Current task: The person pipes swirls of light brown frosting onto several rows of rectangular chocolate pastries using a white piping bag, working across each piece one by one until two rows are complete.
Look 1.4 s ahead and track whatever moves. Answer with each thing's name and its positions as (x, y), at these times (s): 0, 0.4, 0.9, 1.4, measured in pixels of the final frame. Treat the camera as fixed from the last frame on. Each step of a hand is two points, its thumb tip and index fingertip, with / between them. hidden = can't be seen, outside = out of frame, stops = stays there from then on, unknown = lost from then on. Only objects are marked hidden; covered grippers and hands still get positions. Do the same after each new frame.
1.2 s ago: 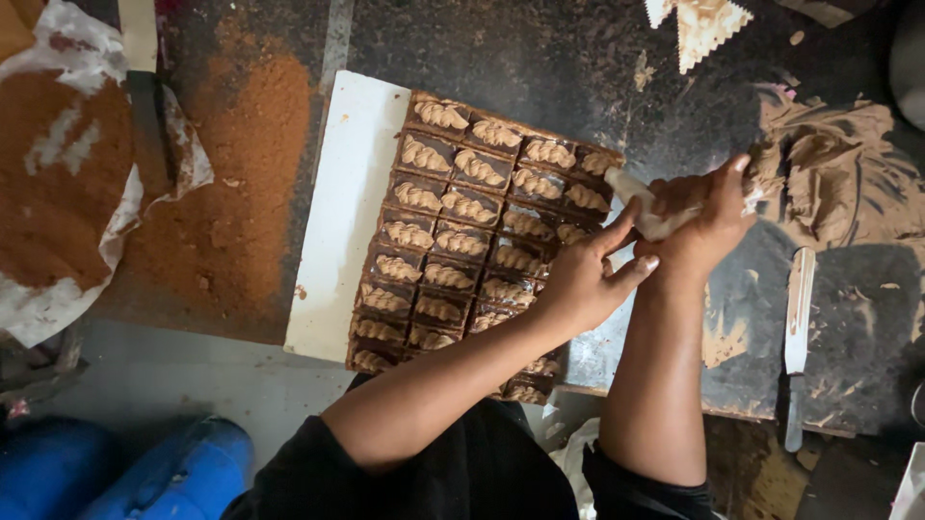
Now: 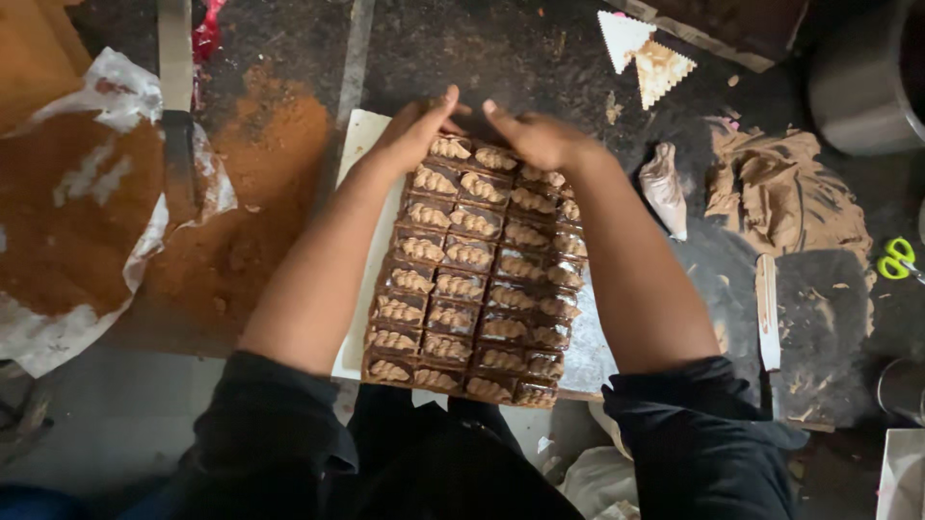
tray of frosted chocolate pastries: (476, 270) (471, 285) (445, 274) (439, 292)
left hand: (449, 88)/(468, 114) (382, 197)/(379, 155) (311, 394)/(295, 363) (334, 388)/(304, 370)
right hand: (485, 106)/(507, 137) (550, 126)/(561, 125) (484, 122)/(503, 116) (447, 130)/(470, 141)

